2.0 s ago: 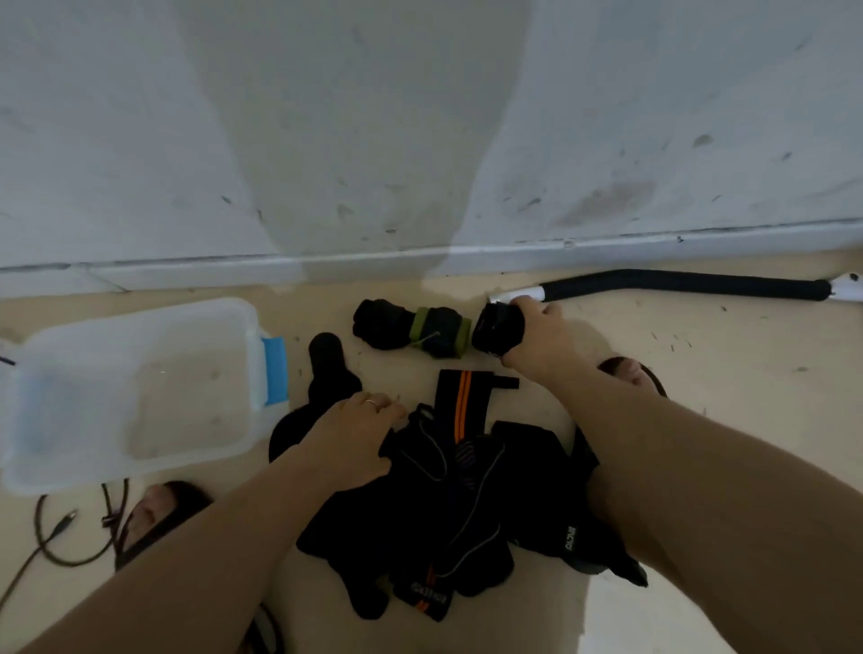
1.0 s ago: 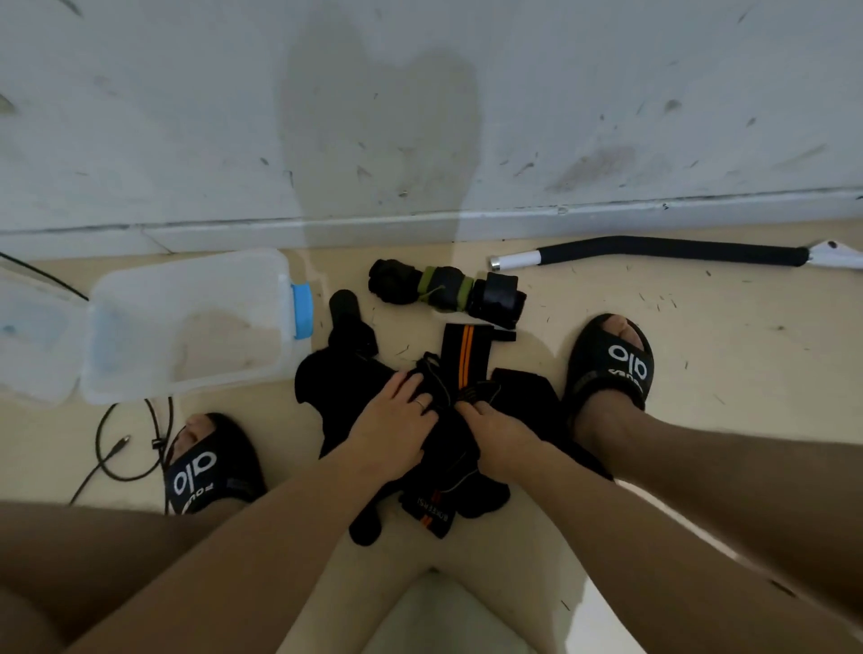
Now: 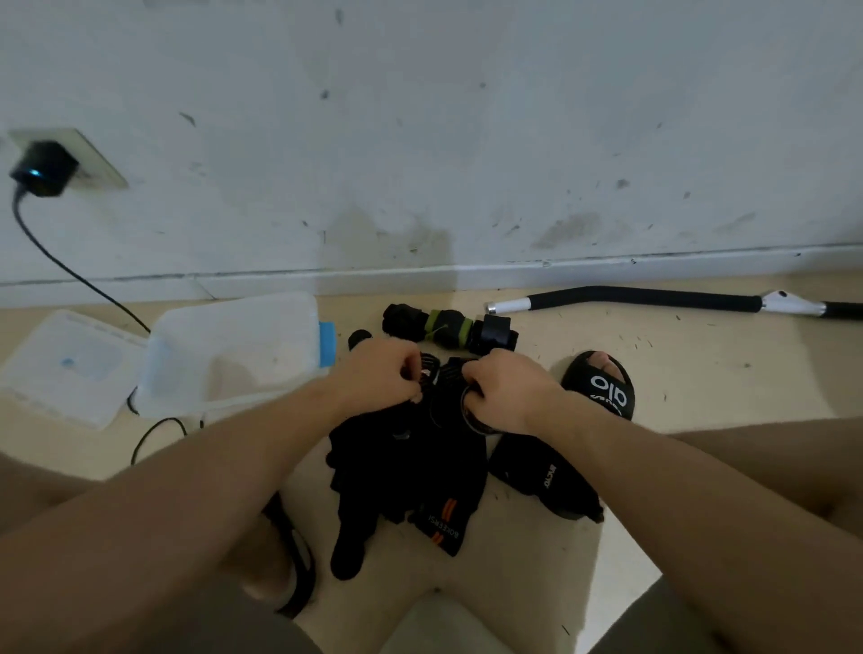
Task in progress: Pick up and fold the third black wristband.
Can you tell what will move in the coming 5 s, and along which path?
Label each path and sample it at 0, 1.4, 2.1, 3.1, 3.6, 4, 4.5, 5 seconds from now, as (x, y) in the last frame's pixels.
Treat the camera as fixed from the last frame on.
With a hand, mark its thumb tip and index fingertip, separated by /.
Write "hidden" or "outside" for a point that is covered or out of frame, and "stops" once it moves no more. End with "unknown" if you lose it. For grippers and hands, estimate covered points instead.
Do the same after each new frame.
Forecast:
black wrist wrap with gray trim: (449, 398) (369, 258) (375, 257) (379, 249) (375, 203) (387, 197) (361, 207) (351, 193)
left hand: (415, 383)/(419, 380) (307, 188)/(318, 146) (300, 199)/(281, 188) (240, 153)/(246, 174) (324, 216)/(334, 215) (310, 160)/(331, 204) (310, 128)/(332, 195) (340, 218)/(314, 216)
right hand: (466, 388)/(480, 392) (362, 237)/(325, 154) (342, 174)/(338, 202) (334, 164)/(323, 174) (316, 77)/(272, 68) (333, 59)/(307, 59) (317, 85)/(312, 92) (331, 62)/(313, 54)

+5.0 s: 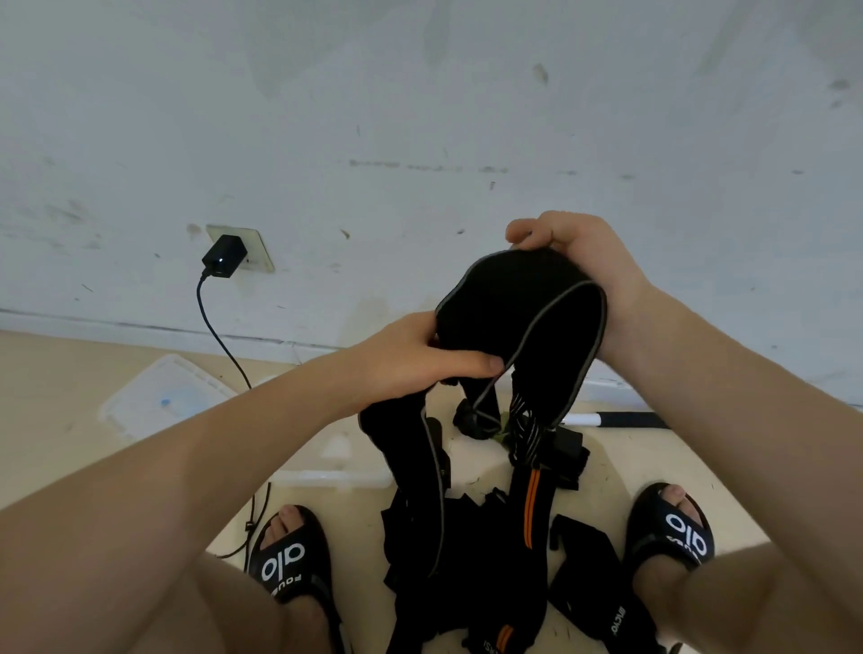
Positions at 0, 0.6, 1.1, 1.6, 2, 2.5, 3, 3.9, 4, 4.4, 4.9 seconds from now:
black wrist wrap with gray trim: (506, 337) (426, 418) (439, 407) (460, 386) (464, 369) (466, 371) (454, 341) (443, 350) (442, 348) (440, 346) (437, 339)
left hand: (497, 360)/(479, 356) (458, 353)/(454, 344) (456, 318)/(453, 321) (441, 258)/(430, 293) (431, 257)/(418, 279) (427, 254)/(415, 221) (435, 246)/(448, 248) (420, 251)/(435, 236) (420, 251)/(435, 236) (423, 256)/(429, 233) (412, 252)/(420, 226)
right hand: (518, 249)/(509, 244) (461, 318)/(447, 328) (452, 355)/(449, 296) (499, 276)/(509, 302) (456, 334)/(480, 352) (459, 295)/(471, 315) (461, 289)/(460, 313) (453, 288)/(438, 303) (452, 287)/(435, 300) (450, 285)/(433, 296) (442, 302)/(449, 299)

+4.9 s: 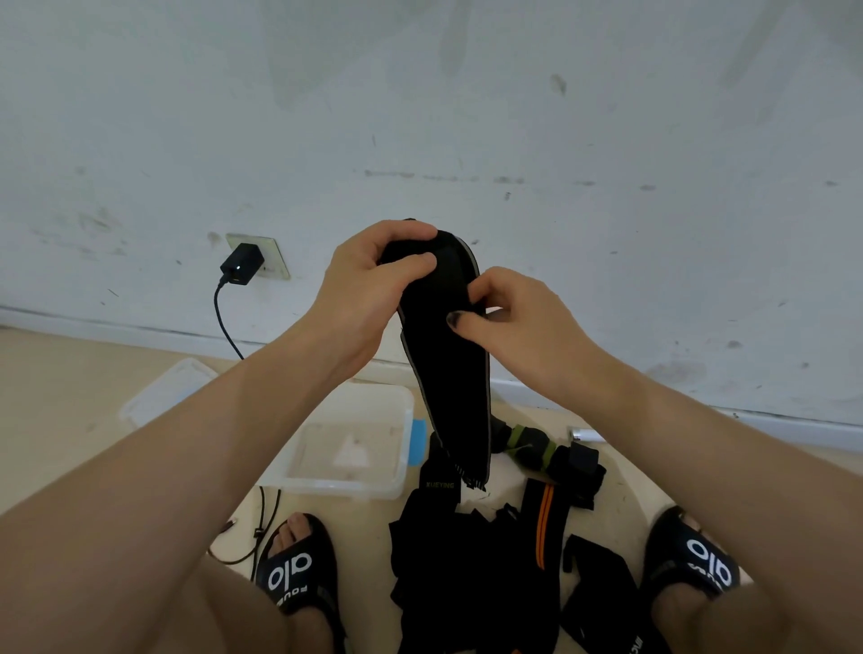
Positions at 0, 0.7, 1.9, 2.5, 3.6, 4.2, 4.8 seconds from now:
black wrist wrap with gray trim: (448, 351) (434, 352) (450, 358) (460, 349) (481, 351) (463, 343) (484, 361)
left hand: (423, 262)/(432, 237) (412, 232)/(410, 207) (441, 251)/(450, 226) (441, 238)/(444, 215) (456, 270)/(471, 283) (455, 268)/(471, 269) (462, 282)/(480, 280)
right hand: (453, 314)/(460, 311) (452, 307)/(472, 288) (462, 270)/(445, 272) (477, 243)/(450, 250) (491, 251)/(469, 252) (485, 267)/(463, 281) (497, 274)/(481, 286)

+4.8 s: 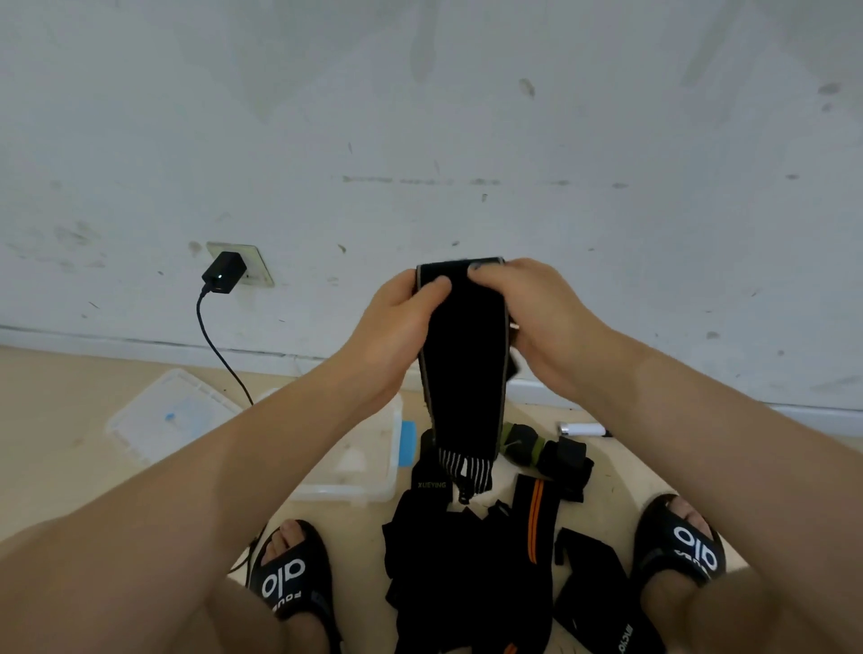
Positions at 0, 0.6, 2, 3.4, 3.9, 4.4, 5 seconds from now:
black wrist wrap with gray trim: (464, 361) (470, 359) (463, 347) (465, 346) (456, 339) (454, 351) (455, 351)
left hand: (440, 285)/(457, 281) (451, 281)/(458, 295) (446, 291)/(454, 275) (434, 265)/(451, 244) (437, 261)/(452, 249) (437, 262)/(456, 257) (440, 273)/(455, 256)
right hand: (472, 275)/(458, 288) (493, 297)/(482, 302) (491, 292)/(491, 259) (479, 264)/(475, 270) (477, 270)/(471, 272) (473, 260)/(457, 268) (474, 269)/(462, 265)

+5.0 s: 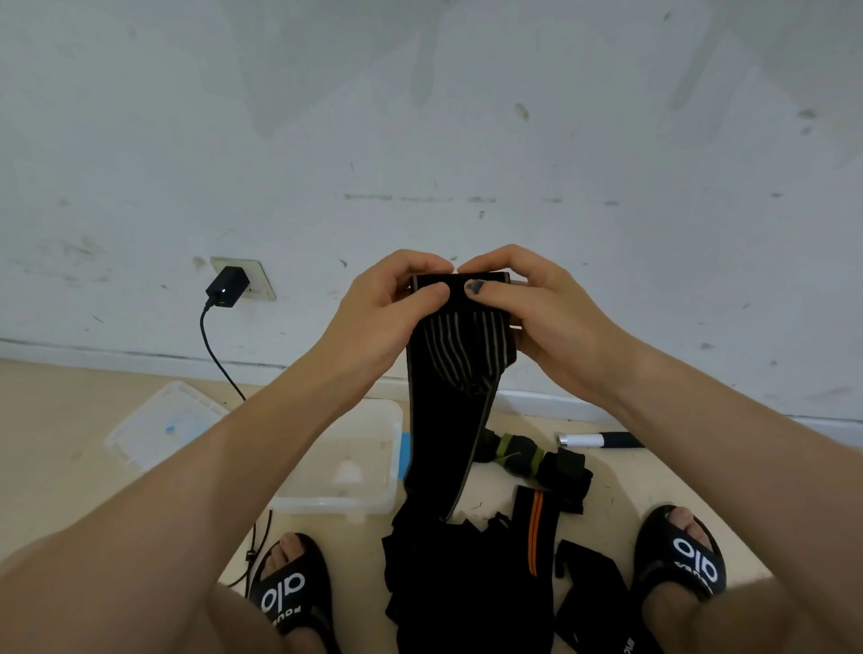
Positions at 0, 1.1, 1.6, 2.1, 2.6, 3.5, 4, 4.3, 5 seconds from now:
black wrist wrap with gray trim: (454, 364) (464, 369) (443, 344) (468, 358) (462, 341) (461, 361) (469, 346) (453, 358) (461, 364)
left hand: (440, 289)/(454, 272) (442, 295)/(450, 287) (442, 285)/(446, 271) (436, 276)/(450, 273) (440, 289)/(449, 268) (440, 283)/(445, 280) (452, 302)/(463, 293) (438, 290)/(444, 272) (437, 300)/(445, 269)
right hand: (473, 285)/(461, 281) (467, 285)/(453, 285) (467, 283)/(451, 281) (470, 292)/(460, 270) (467, 283)/(457, 279) (464, 292)/(456, 280) (481, 262)/(454, 297) (514, 233)/(485, 257) (450, 270)/(451, 287)

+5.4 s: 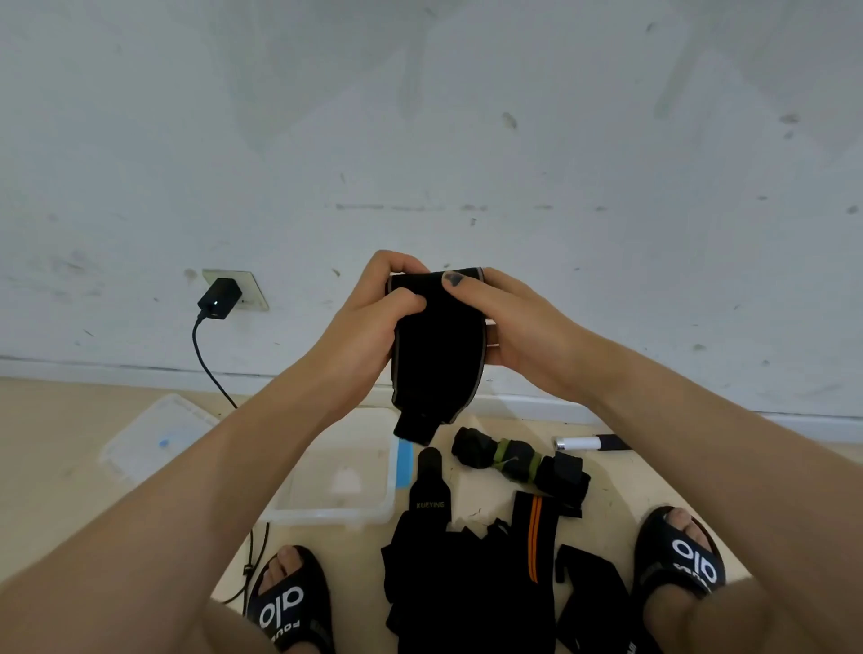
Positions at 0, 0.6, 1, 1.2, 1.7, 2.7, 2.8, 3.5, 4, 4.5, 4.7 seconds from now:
black wrist wrap with gray trim: (438, 344) (430, 342) (447, 374) (439, 342) (453, 356) (442, 358) (435, 358) (436, 370) (442, 371) (437, 360) (439, 348)
left hand: (421, 298)/(432, 277) (417, 296)/(420, 279) (423, 304)/(431, 282) (422, 300)/(430, 285) (431, 295)/(439, 303) (427, 311)/(430, 308) (424, 303)/(425, 295) (426, 294)/(430, 291) (435, 295)/(432, 292) (428, 309)/(433, 284) (420, 285)/(432, 297)
right hand: (443, 279)/(432, 290) (443, 288)/(431, 290) (441, 282)/(438, 301) (444, 290)/(438, 298) (452, 287)/(446, 305) (454, 274)/(430, 317) (448, 276)/(429, 304) (446, 300)/(438, 300) (442, 288)/(436, 302) (439, 285)/(435, 309) (439, 294)/(439, 294)

